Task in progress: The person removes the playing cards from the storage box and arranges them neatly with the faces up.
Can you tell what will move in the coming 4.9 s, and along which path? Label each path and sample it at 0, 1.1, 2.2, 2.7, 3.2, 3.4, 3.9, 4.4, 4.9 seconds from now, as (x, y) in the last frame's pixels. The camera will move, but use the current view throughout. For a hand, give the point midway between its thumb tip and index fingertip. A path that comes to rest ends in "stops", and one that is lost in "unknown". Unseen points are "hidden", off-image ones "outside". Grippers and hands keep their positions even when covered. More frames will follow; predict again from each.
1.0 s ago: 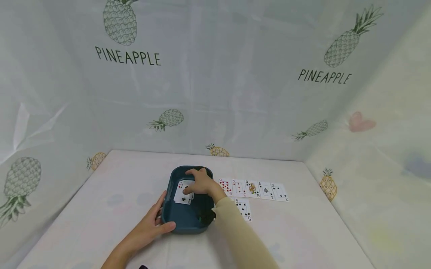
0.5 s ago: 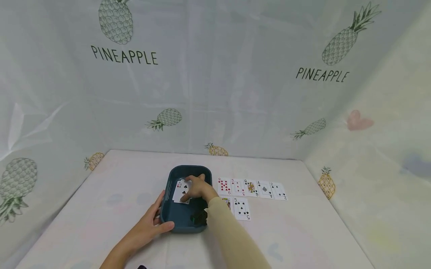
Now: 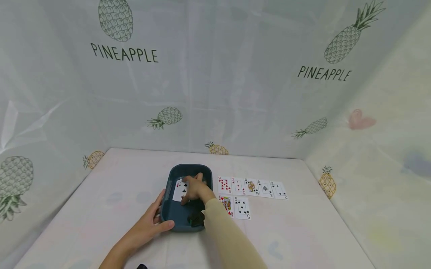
three of clubs card: (185, 189) (201, 185) (254, 205) (259, 206) stops
right hand: (181, 194) (197, 188) (254, 208) (260, 210) stops

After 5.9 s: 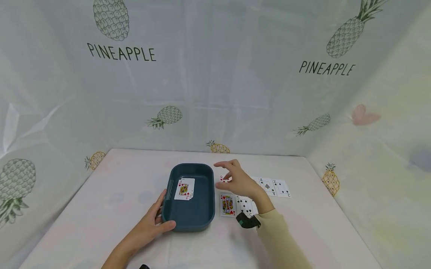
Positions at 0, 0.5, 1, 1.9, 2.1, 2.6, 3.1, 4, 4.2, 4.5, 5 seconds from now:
jack of hearts card: (184, 190) (184, 190) (183, 190) (184, 189) (184, 188) (184, 188) (183, 186) (231, 190) (249, 194) (270, 203) (277, 209)
right hand: (215, 177) (182, 179) (182, 188) (183, 192) (184, 191) (184, 191) (182, 190) (231, 193) (250, 197) (271, 206) (279, 214)

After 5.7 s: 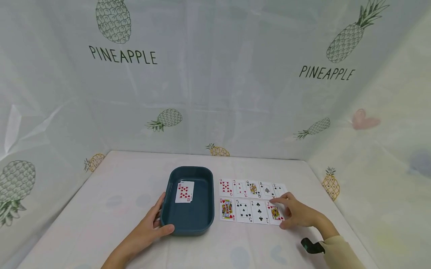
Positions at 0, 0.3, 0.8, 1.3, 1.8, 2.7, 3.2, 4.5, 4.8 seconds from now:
ten of hearts card: (184, 192) (184, 192) (184, 192) (184, 192) (184, 193) (182, 193) (182, 191) (229, 191) (251, 198)
right hand: (278, 218) (275, 215) (241, 190) (188, 177) (181, 190) (182, 196) (181, 194) (230, 193) (254, 201)

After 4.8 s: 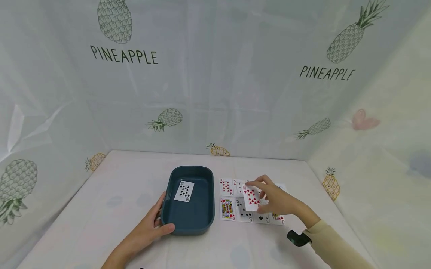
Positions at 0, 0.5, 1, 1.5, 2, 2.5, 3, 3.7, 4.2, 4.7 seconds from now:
ten of hearts card: (251, 197) (287, 210) (291, 213) (291, 214) stops
right hand: (254, 201) (289, 213) (295, 218) (294, 220) (293, 219) (275, 203) (225, 183) (180, 180) (181, 190) (182, 193)

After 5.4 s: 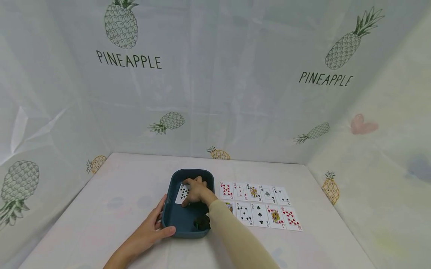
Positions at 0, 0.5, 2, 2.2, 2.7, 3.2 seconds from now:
ten of spades card: (183, 194) (186, 192) (294, 207) (306, 212) (309, 218) (309, 220)
right hand: (182, 196) (184, 195) (294, 210) (306, 216) (310, 223) (309, 224)

